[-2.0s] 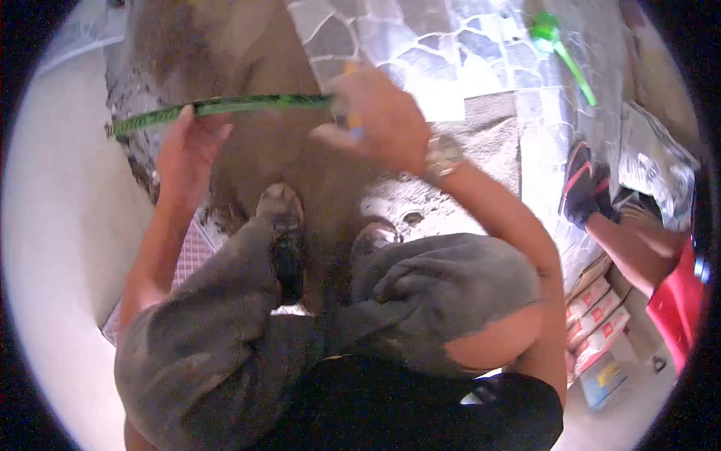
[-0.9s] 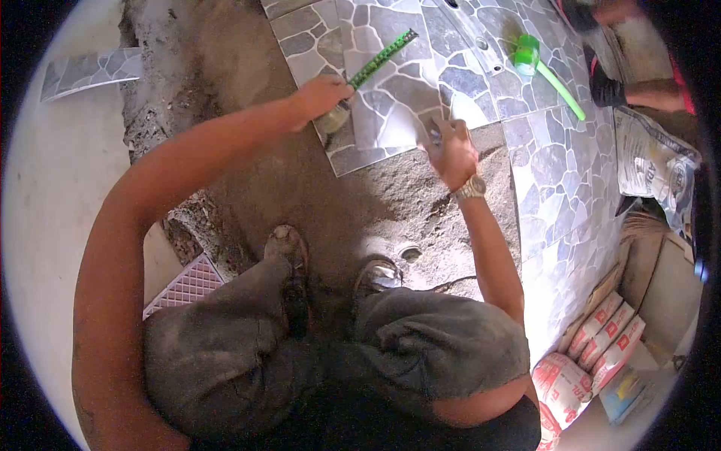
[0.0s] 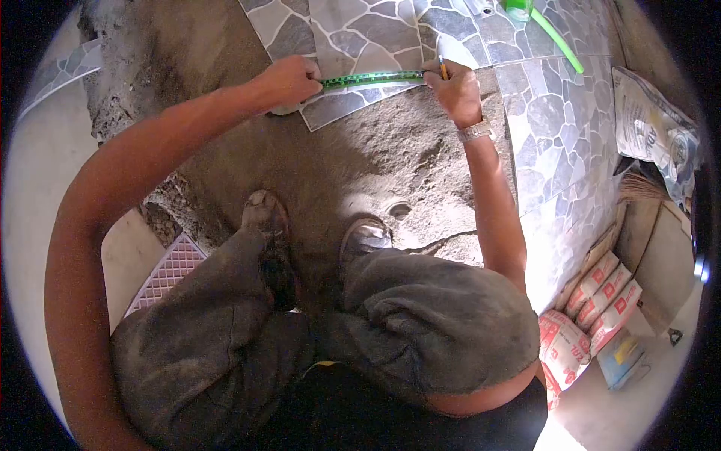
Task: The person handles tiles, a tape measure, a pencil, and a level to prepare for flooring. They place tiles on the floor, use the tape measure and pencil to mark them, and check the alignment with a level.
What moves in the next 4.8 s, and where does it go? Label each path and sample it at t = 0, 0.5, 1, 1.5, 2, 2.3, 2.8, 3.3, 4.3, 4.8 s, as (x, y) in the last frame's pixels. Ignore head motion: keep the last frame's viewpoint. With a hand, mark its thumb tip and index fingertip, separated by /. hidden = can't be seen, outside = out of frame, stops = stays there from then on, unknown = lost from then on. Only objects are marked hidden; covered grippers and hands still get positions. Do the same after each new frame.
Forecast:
tape measure with green blade: (286, 104) (290, 103) (291, 103) (290, 102) (293, 103) (295, 103) (295, 102) (295, 103) (303, 83) outside
yellow pencil: (443, 68) (442, 70) (446, 72) (446, 71) (420, 75) (400, 79) (374, 102) (370, 103) (414, 86) hidden
silver spirit level: (479, 6) (479, 6) (479, 6) (479, 6) (479, 6) (479, 6) (479, 6) (479, 6) (479, 6) outside
left hand: (319, 88)/(310, 87) (324, 88)/(309, 86) (324, 83)/(306, 83) (325, 84)/(306, 83) (325, 86)/(306, 79) (325, 84)/(308, 80) (324, 87)/(306, 81) (324, 87)/(306, 81) (328, 60)/(327, 66) outside
right hand: (426, 74)/(427, 70) (427, 77)/(432, 71) (431, 72)/(431, 77) (431, 74)/(430, 73) (469, 50)/(453, 58) (379, 77)/(382, 82) (354, 98)/(356, 93) (353, 97)/(355, 94) (394, 71)/(387, 70) outside

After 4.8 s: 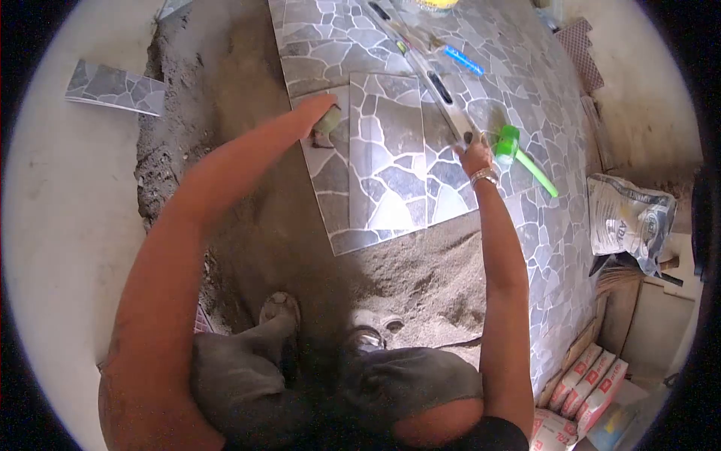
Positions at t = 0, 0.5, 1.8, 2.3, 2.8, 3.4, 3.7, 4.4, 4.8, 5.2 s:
tape measure with green blade: (328, 120) (340, 101) (316, 111) stops
yellow pencil: hidden hidden hidden hidden hidden (372, 249) (421, 213) (374, 161) (373, 80) (381, 192)
silver spirit level: (421, 65) (371, 102) (362, 146) (364, 138) (363, 131) (362, 132) (356, 126) (356, 123) (356, 120) (358, 128)
left hand: (334, 100)/(336, 111) (344, 108)/(330, 94) (358, 141)/(347, 101) (359, 141)/(349, 102) (361, 142)/(348, 100) (362, 141)/(345, 102) (359, 140)/(344, 104) stops
right hand: (457, 143)/(471, 133) (366, 229)/(392, 209) (360, 246)/(371, 233) (362, 246)/(370, 234) (363, 245)/(370, 233) (368, 243)/(374, 233) (428, 198)/(417, 203) (372, 159)/(373, 154) (363, 78)/(367, 76) (375, 188)/(378, 186)

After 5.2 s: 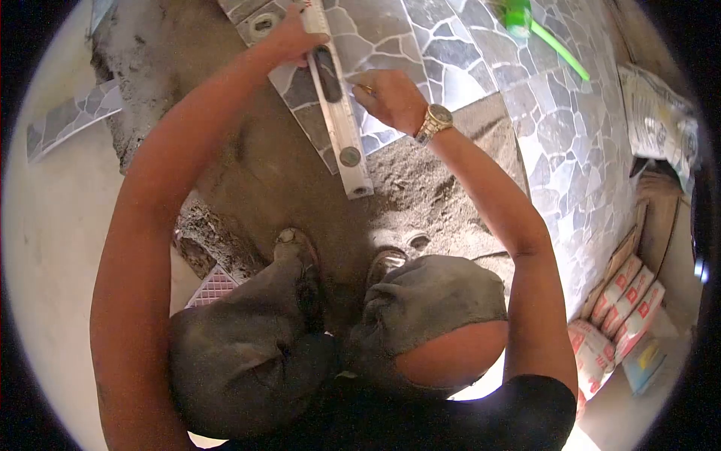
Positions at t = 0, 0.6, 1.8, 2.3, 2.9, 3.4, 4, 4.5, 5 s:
yellow pencil: (364, 88) (375, 148) (374, 147) (383, 140) (373, 137) stops
left hand: (327, 37)/(301, 9) (330, 37)/(305, 6) (340, 50)/(308, 9) (340, 50)/(306, 9) (343, 50)/(309, 8) (342, 51)/(310, 8) (340, 50)/(309, 8) (338, 61)/(300, 8) (339, 62)/(298, 8)
right hand: (355, 85)/(359, 82) (346, 190)/(365, 151) (345, 189)/(366, 151) (346, 181)/(371, 142) stops

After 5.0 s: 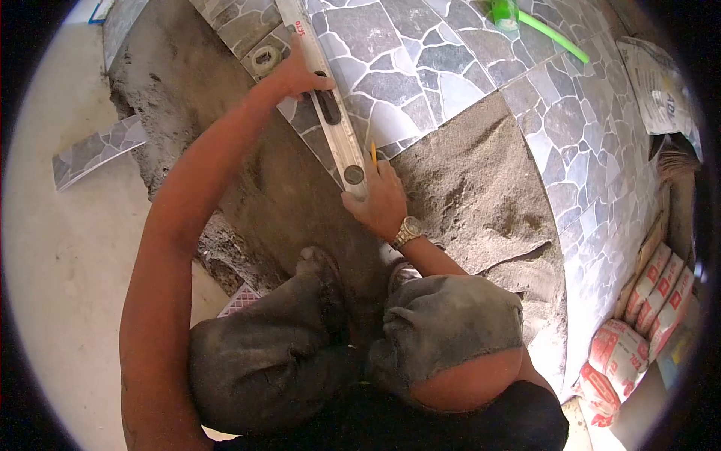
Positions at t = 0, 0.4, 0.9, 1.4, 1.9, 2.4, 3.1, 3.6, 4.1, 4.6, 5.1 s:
yellow pencil: (374, 156) (397, 147) (365, 128) (362, 125) (357, 127) (356, 121) (325, 33) outside (347, 53) (385, 145) (516, 167)
silver spirit level: (308, 50) (310, 50) (312, 52) (314, 52) (313, 49) (313, 52) (312, 47) (312, 45) (315, 49) (310, 44) (406, 29)
left hand: (334, 85)/(290, 38) (331, 84)/(293, 39) (334, 85)/(295, 41) (334, 84)/(296, 37) (333, 84)/(290, 41) (331, 83)/(287, 43) (331, 82)/(293, 42) (330, 83)/(291, 39) (332, 84)/(293, 42) (330, 77)/(306, 52) (336, 120)/(332, 102)
right hand: (350, 194)/(368, 155) (374, 169)/(391, 139) (361, 124)/(369, 120) (358, 126)/(365, 123) (351, 124)/(359, 116) (350, 118)/(360, 113) (318, 31)/(326, 29) (304, 1)/(314, 0) (354, 100)/(361, 102) (351, 196)/(372, 154) (484, 213)/(508, 170)

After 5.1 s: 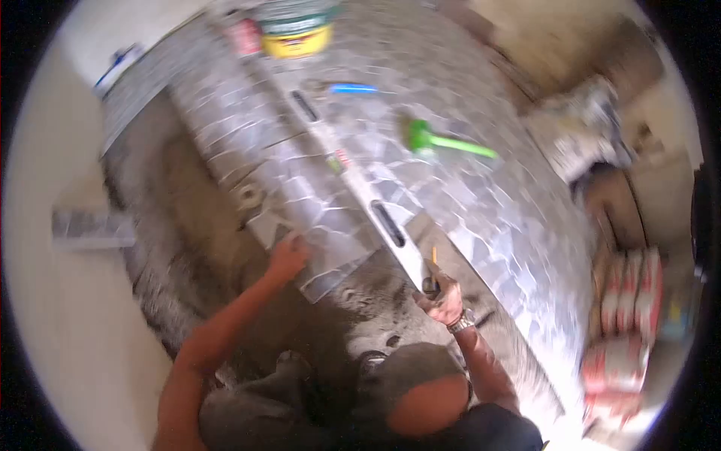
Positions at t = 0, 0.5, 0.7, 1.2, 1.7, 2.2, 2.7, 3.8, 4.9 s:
yellow pencil: (435, 257) (525, 305) (511, 280) (468, 212) (422, 153) (368, 201) (367, 201) (375, 176) (373, 176)
silver spirit level: (351, 175) (517, 206) (517, 198) (422, 158) (386, 104) stops
cut grey stone-pattern tile: (321, 209) (321, 209) (321, 209) (321, 209) (321, 209) (314, 198) (314, 196) (258, 15) outside
left hand: (305, 247)/(301, 233) (264, 321)/(270, 309) (287, 365)/(292, 355) (300, 375)/(305, 365) (278, 364)/(284, 356) (309, 264)/(298, 245) (302, 249)/(302, 233) (229, 37)/(243, 32) (253, 6)/(258, 4)
right hand: (419, 295)/(430, 261) (501, 316)/(519, 301) (501, 314)/(514, 298) (452, 277)/(466, 256) (403, 180)/(416, 162) (364, 223)/(359, 208) (354, 203)/(362, 207) (368, 199)/(376, 174) (367, 198)/(376, 177)

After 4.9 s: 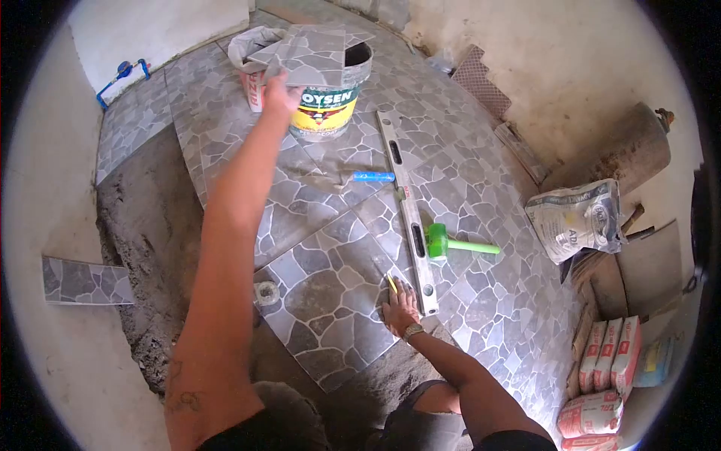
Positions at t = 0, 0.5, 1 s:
yellow pencil: (392, 284) (392, 285) (400, 314)
cut grey stone-pattern tile: (310, 56) (323, 67) (322, 73)
left hand: (284, 69)/(288, 66) (304, 70)/(304, 76) (249, 297)/(270, 317)
right hand: (385, 305)/(394, 284) (384, 305)/(393, 284) (399, 337)/(394, 319)

